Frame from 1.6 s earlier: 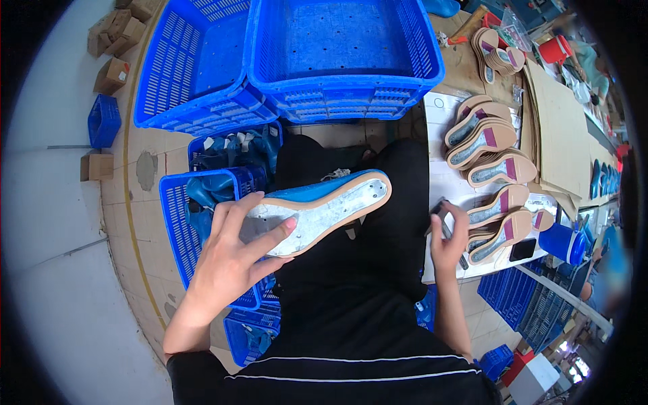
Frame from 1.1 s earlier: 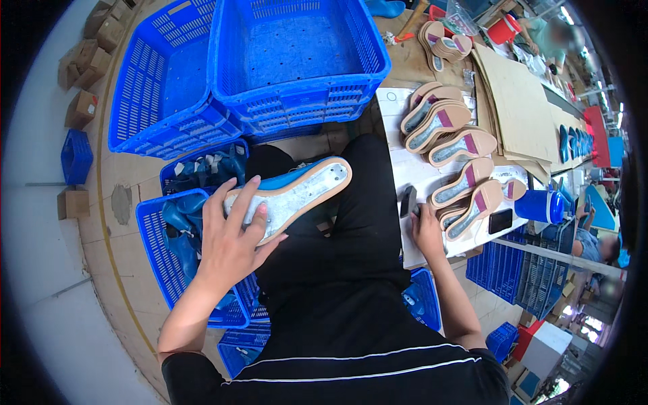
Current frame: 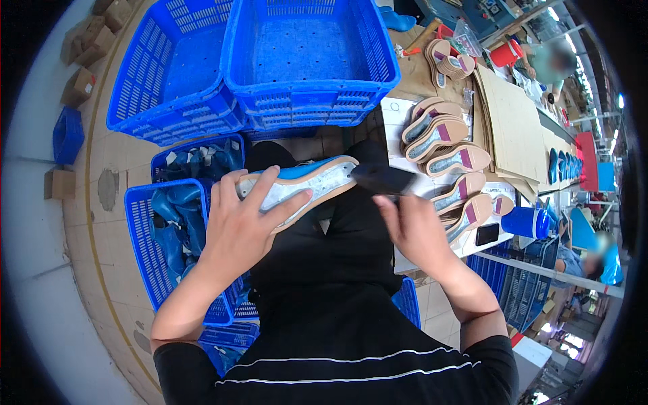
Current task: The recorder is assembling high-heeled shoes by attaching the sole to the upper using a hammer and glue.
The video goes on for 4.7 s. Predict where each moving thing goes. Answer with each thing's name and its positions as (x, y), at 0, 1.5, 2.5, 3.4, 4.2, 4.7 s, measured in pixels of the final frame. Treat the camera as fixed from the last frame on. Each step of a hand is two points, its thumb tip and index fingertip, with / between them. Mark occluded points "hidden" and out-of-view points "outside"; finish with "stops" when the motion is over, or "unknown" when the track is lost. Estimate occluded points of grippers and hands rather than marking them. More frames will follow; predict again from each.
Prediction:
blue shoe last with attached insole: (299, 187) (291, 195) (290, 204) (315, 220) (319, 205) (497, 239)
black hammer: (386, 182) (401, 191) stops
left hand: (269, 212)/(305, 193) (241, 216)/(231, 180) (250, 139)/(237, 127) (290, 159)/(277, 148) (301, 157)/(260, 133) (474, 264)/(482, 213)
right hand: (379, 204)/(383, 186) (404, 209)/(409, 198) (341, 204)/(312, 225) (361, 226)/(345, 202) (344, 279)/(355, 230) (462, 284)/(492, 269)

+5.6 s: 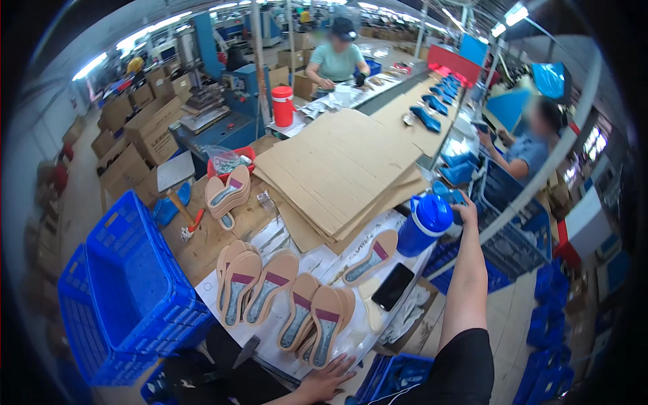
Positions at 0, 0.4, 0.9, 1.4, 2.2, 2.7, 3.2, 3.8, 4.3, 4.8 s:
blue shoe last: hidden hidden hidden hidden outside outside outside (171, 386) (160, 391) (164, 397)
left hand: (345, 389)/(354, 373) (350, 390)/(362, 372) (350, 391)/(364, 369) (163, 394)/(166, 392) outside outside outside (148, 387)/(165, 379) (152, 389)/(151, 383) (172, 393)/(157, 383)
right hand: (455, 208)/(463, 189) (471, 205)/(484, 196) (373, 333)/(372, 331) (275, 356)/(268, 333) (285, 356)/(264, 336) (289, 356)/(270, 337) (249, 364)/(236, 351) (267, 367)/(261, 353) (261, 361)/(255, 345) (253, 334)/(251, 317)

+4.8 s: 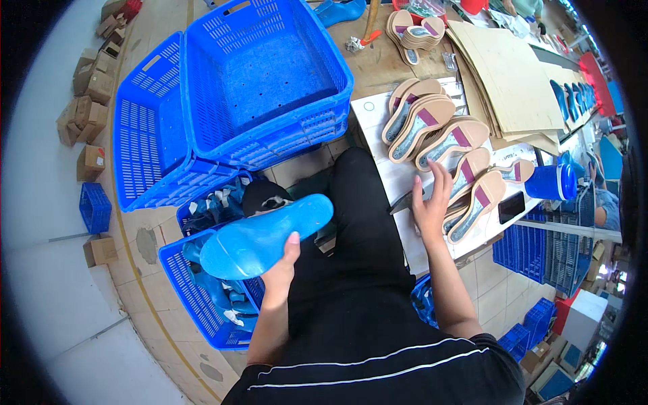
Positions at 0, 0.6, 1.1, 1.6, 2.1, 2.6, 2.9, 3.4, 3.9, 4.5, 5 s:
blue shoe last: (265, 239) (262, 232) (261, 228) (259, 234) (257, 222) stops
tan insole with grey shank: (478, 205) (478, 205) (480, 196) (483, 203) (240, 251) (251, 245) (253, 245) (262, 243) stops
left hand: (286, 234)/(259, 215) (213, 254)/(228, 210) (209, 238)/(219, 211) (206, 249)/(215, 218) (220, 252)/(223, 226) (231, 255)/(223, 233) (242, 279)/(213, 234) (246, 273)/(246, 243) stops
right hand: (417, 181)/(429, 162) (430, 178)/(442, 148) (460, 204)/(476, 188) (490, 200)/(495, 185) (299, 258)/(264, 216) (313, 237)/(292, 207) (313, 240)/(293, 209) (318, 238)/(305, 201) (319, 238)/(306, 201) (320, 235)/(307, 200) (324, 209)/(309, 197)

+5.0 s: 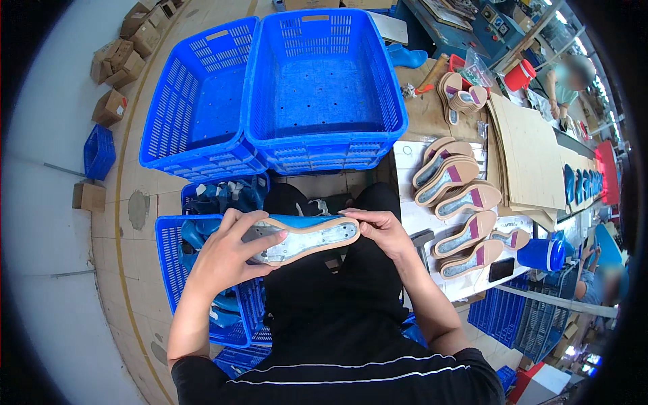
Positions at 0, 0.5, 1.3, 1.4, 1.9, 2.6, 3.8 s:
right hand: (358, 227)/(345, 212) (357, 227)/(345, 213) (365, 218)/(345, 209) (369, 213)/(347, 205) (359, 228)/(347, 218) (357, 223)/(344, 210) (375, 226)/(374, 209)

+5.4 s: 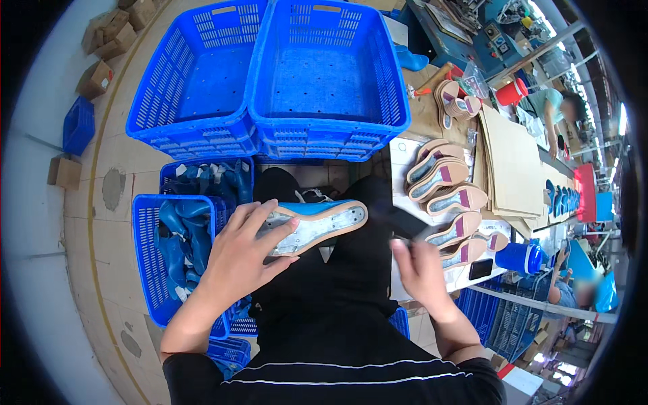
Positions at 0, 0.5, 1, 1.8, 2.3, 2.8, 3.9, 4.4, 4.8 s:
black hammer: (400, 223) (397, 232) (381, 190) (407, 226) (401, 262) (404, 258) (422, 257) (407, 256) (407, 256)
blue shoe last: (309, 209) (315, 204) (315, 207) (305, 152) (310, 88) (329, 94) stops
tan insole with grey shank: (312, 227) (316, 223) (313, 228) (286, 96) (329, 86) (330, 105) stops
blue shoe last with white cloth: hidden hidden hidden hidden hidden hidden (209, 287) (194, 284) (287, 250)
left hand: (292, 257)/(295, 226) (295, 259)/(297, 226) (262, 252)/(254, 218) (273, 85)/(271, 90) (303, 71)/(288, 64) (275, 143)/(278, 135) (218, 287)/(210, 311) (213, 298)/(200, 291) (274, 278)/(279, 235)
right hand: (398, 246)/(402, 241) (384, 248)/(386, 243) (356, 224)/(368, 209) (395, 240)/(398, 247) (397, 268)/(403, 270) (396, 266)/(404, 272) (415, 272)/(426, 269) (403, 260)/(413, 259) (328, 276)/(326, 240)

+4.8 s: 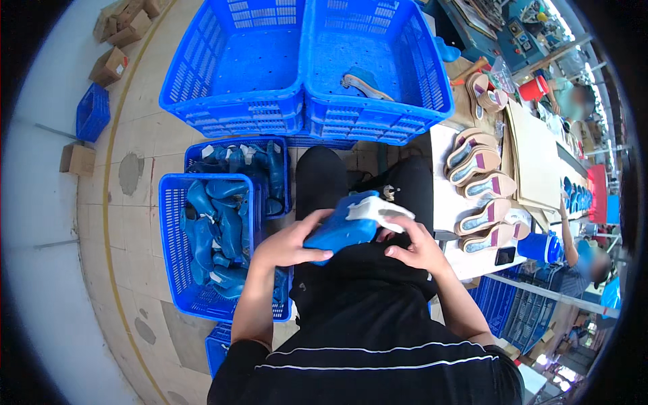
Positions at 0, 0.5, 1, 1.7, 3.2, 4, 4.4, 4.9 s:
blue shoe last with white cloth: (344, 228) (386, 226) (420, 242) (443, 331) hidden hidden hidden hidden
blue shoe last: hidden hidden hidden hidden hidden (224, 263) (233, 276) (236, 273)
left hand: (330, 256)/(332, 213) (366, 248)/(385, 198) (392, 244)/(418, 221) (425, 191)/(429, 180) (394, 156)/(378, 176) (235, 267)/(223, 277) (248, 272)/(239, 288) (243, 271)/(245, 277)
right hand: (386, 253)/(386, 217) (414, 254)/(435, 213) (436, 283)/(480, 221) (450, 342)/(439, 345) (371, 280)/(366, 282) (504, 270)/(498, 264) (511, 235)/(509, 229) (500, 242)/(495, 234)

